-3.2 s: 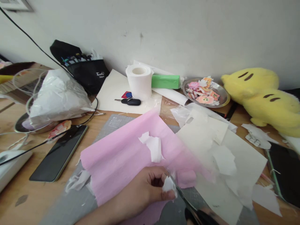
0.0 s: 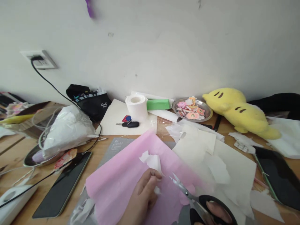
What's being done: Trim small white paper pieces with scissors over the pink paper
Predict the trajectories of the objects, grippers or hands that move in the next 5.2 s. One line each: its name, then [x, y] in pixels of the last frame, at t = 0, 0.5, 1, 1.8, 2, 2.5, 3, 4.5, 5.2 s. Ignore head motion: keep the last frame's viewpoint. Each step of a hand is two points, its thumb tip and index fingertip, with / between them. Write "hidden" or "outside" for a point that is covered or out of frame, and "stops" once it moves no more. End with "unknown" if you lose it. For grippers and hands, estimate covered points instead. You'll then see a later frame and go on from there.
black-handled scissors: [197, 214] outside outside hidden hidden hidden hidden hidden hidden
small white paper piece: [157, 190] [152, 190] [141, 176] [166, 206] [173, 214] outside outside hidden [181, 224]
small pink paper piece: [186, 196] [186, 196] [186, 196] [186, 196] [186, 196] [176, 198] [177, 201] [182, 203] [177, 204]
left hand: [156, 176]/[159, 180] [173, 200]/[165, 201] [144, 168]/[140, 185] [181, 211]/[184, 217] [185, 215]/[186, 208] [180, 214]/[183, 203] [177, 212]/[181, 203] [180, 214]/[179, 216] [182, 216]/[178, 213]

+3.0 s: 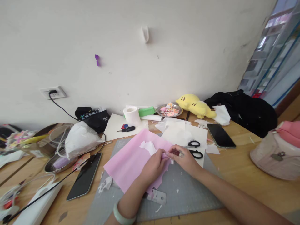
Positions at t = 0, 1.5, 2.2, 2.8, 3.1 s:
small white paper piece: [172, 161] hidden [166, 158] [162, 154] [164, 152]
left hand: [165, 158]/[167, 155] [166, 156]/[166, 159] [166, 155]/[165, 157] [159, 148]/[160, 151] [161, 149]/[161, 153]
right hand: [168, 153]/[167, 155] [170, 149]/[170, 149] [168, 156]/[166, 155] [169, 150]/[168, 152] [167, 156]/[165, 150]

